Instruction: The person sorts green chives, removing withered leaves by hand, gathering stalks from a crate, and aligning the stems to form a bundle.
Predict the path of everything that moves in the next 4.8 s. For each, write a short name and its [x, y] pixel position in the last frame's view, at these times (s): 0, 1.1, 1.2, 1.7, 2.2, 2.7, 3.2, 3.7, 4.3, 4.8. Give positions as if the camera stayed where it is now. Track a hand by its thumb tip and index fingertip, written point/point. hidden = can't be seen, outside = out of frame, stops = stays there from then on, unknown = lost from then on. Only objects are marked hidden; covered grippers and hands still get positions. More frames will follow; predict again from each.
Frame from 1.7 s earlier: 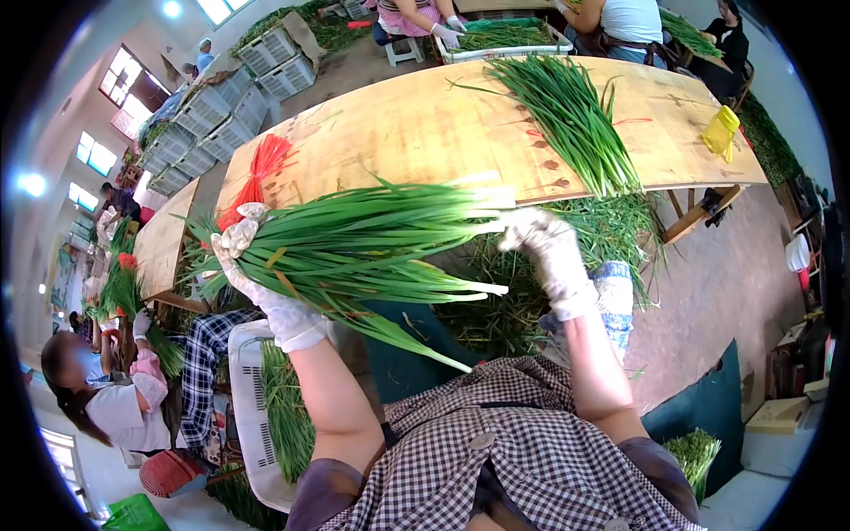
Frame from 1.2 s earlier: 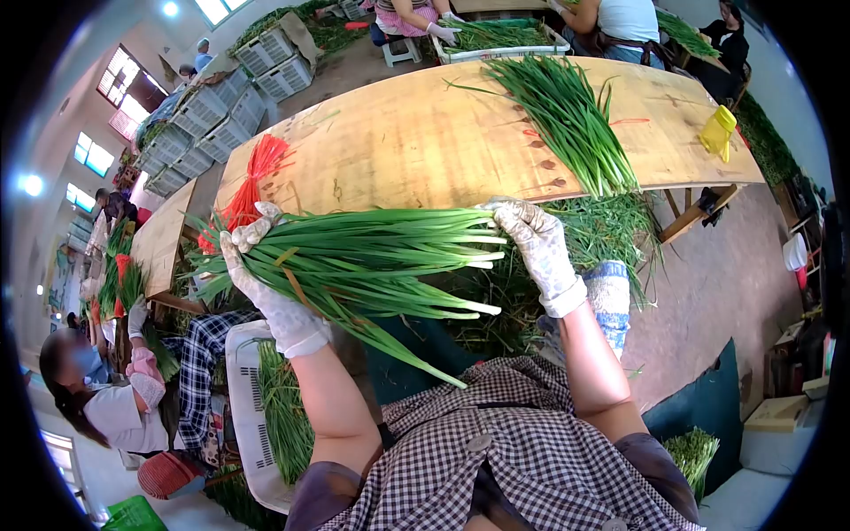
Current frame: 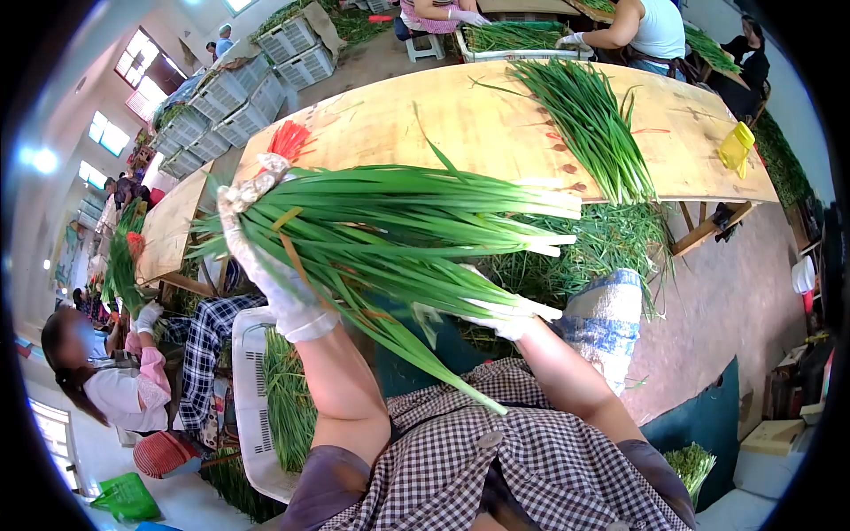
large bunch of green chives: [382, 236] [413, 146] [409, 132] stops
bundle of cleaned chive stalks: hidden hidden hidden [386, 189] [406, 221] [362, 232] [393, 224] [339, 236] [387, 255] [291, 247]
left hand: [220, 199]/[241, 205] [353, 56]/[352, 56] [322, 102]/[320, 91] [384, 227]/[406, 221] [398, 252]/[417, 247] [393, 246]/[395, 242] [442, 261]/[444, 254] [372, 242]/[391, 243] [410, 262]/[427, 262] [316, 257]/[333, 254]
right hand: [455, 280]/[427, 271] [482, 158]/[495, 126] [490, 136]/[508, 99] [487, 161]/[471, 134] [441, 266]/[438, 267] [466, 290]/[469, 291] [457, 283]/[459, 276] [457, 337]/[460, 343] [447, 289]/[440, 281] [444, 256]/[440, 247]

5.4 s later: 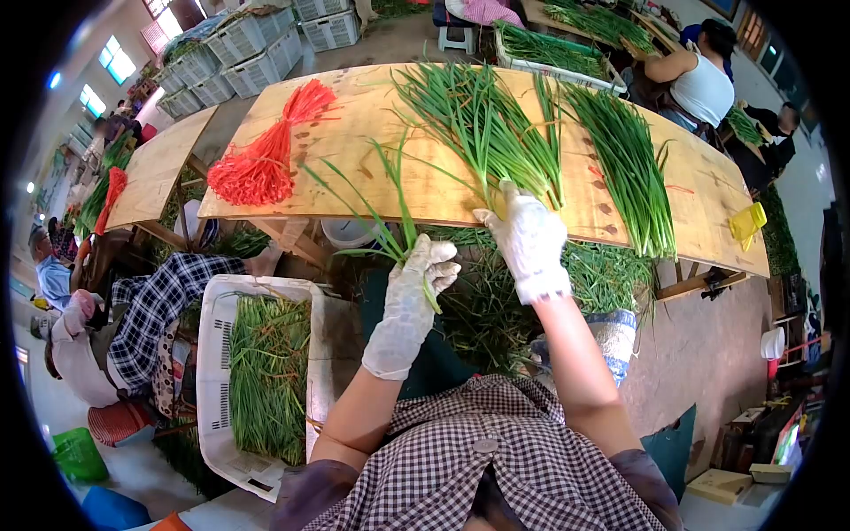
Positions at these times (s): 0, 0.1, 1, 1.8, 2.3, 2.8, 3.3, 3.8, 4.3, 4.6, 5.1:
bundle of cleaned chive stalks: [396, 232] [398, 227] [421, 221] [370, 199] [400, 213] [433, 225] [444, 229] [427, 222] [410, 214] [438, 223] [436, 227]
left hand: [426, 237]/[443, 240] [434, 243]/[447, 237] [468, 251]/[472, 253] [419, 223]/[441, 218] [441, 230]/[442, 249] [491, 268]/[492, 261] [494, 270]/[492, 264] [474, 256]/[471, 248] [452, 238]/[444, 236] [476, 263]/[478, 260] [473, 278]/[476, 268]
right hand: [488, 212]/[508, 204] [489, 203]/[502, 203] [518, 296]/[507, 287] [520, 296]/[522, 284] [538, 211]/[543, 214] [505, 286]/[496, 283] [507, 287]/[503, 279] [514, 313]/[508, 308] [509, 341]/[513, 335] [509, 289]/[497, 287] [492, 295]/[488, 286]

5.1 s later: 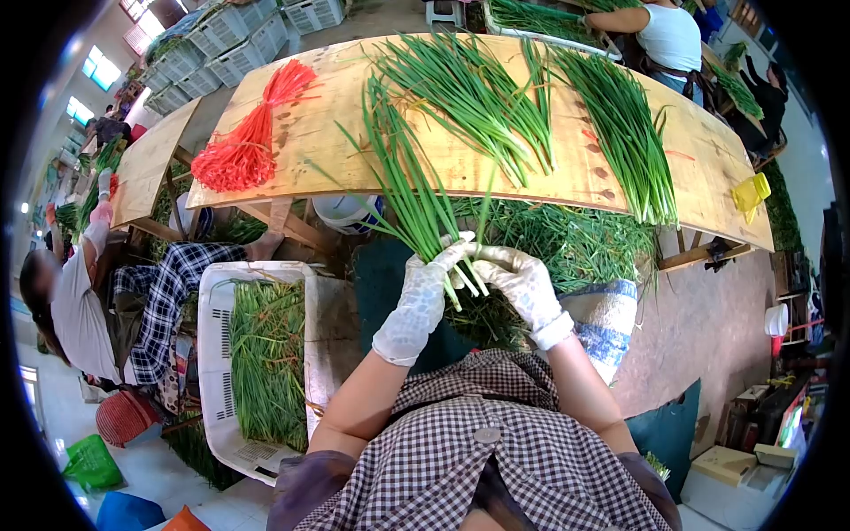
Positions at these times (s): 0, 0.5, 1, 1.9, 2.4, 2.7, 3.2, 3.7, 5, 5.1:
bundle of cleaned chive stalks: [418, 196] [417, 189] [407, 190] [422, 194] [364, 178] [381, 161] [413, 181] [370, 174] [394, 175] [409, 179]
left hand: [460, 247]/[463, 238] [457, 211]/[468, 214] [455, 222]/[454, 217] [469, 249]/[463, 231] [406, 203]/[417, 207] [431, 191]/[436, 194] [475, 222]/[463, 211] [442, 195]/[443, 195] [467, 226]/[446, 221] [477, 235]/[459, 230]
right hand: [480, 265]/[477, 256] [512, 171]/[526, 175] [484, 267]/[482, 265] [480, 257]/[474, 254] [528, 235]/[532, 227] [519, 165]/[527, 166] [493, 241]/[486, 236] [486, 212]/[498, 217] [512, 314]/[525, 304] [503, 278]/[517, 263]

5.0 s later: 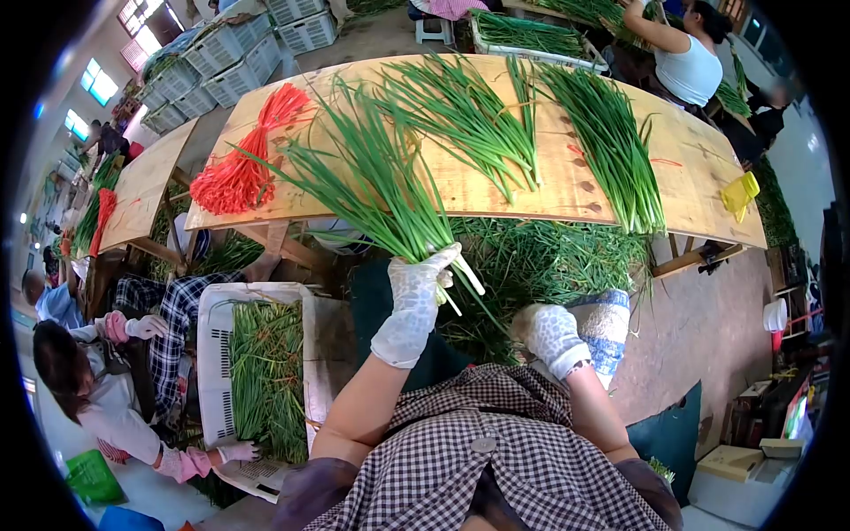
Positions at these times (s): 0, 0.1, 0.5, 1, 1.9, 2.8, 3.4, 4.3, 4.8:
bundle of cleaned chive stalks: [385, 199] [399, 203] [391, 204] [401, 213] [379, 205] [401, 199] [380, 195] [393, 205] [380, 199]
left hand: [456, 246]/[436, 242] [466, 254]/[449, 250] [453, 253]/[436, 247] [463, 259]/[447, 253] [448, 245]/[433, 223] [465, 247]/[450, 240] [447, 235]/[425, 232] [465, 250]/[453, 242] [451, 237]/[444, 228]
right hand: [504, 329]/[517, 319] [492, 295]/[505, 280] [486, 292]/[482, 293] [475, 276]/[472, 270] [518, 340]/[529, 336] [478, 263]/[475, 262] [509, 345]/[522, 341] [479, 266]/[481, 258] [510, 304]/[517, 301]

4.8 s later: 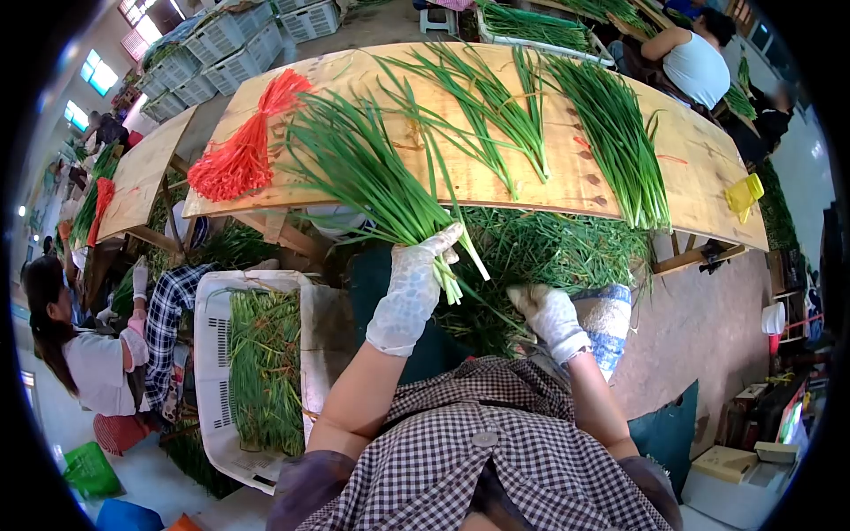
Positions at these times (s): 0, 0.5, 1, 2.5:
bundle of cleaned chive stalks: [382, 186] [407, 195] [400, 193] [410, 190]
left hand: [455, 226]/[448, 217] [466, 244]/[462, 231] [464, 245]/[457, 237] [472, 231]/[461, 222]
right hand: [513, 296]/[520, 294] [498, 272]/[486, 274] [487, 262]/[480, 257] [474, 251]/[482, 244]

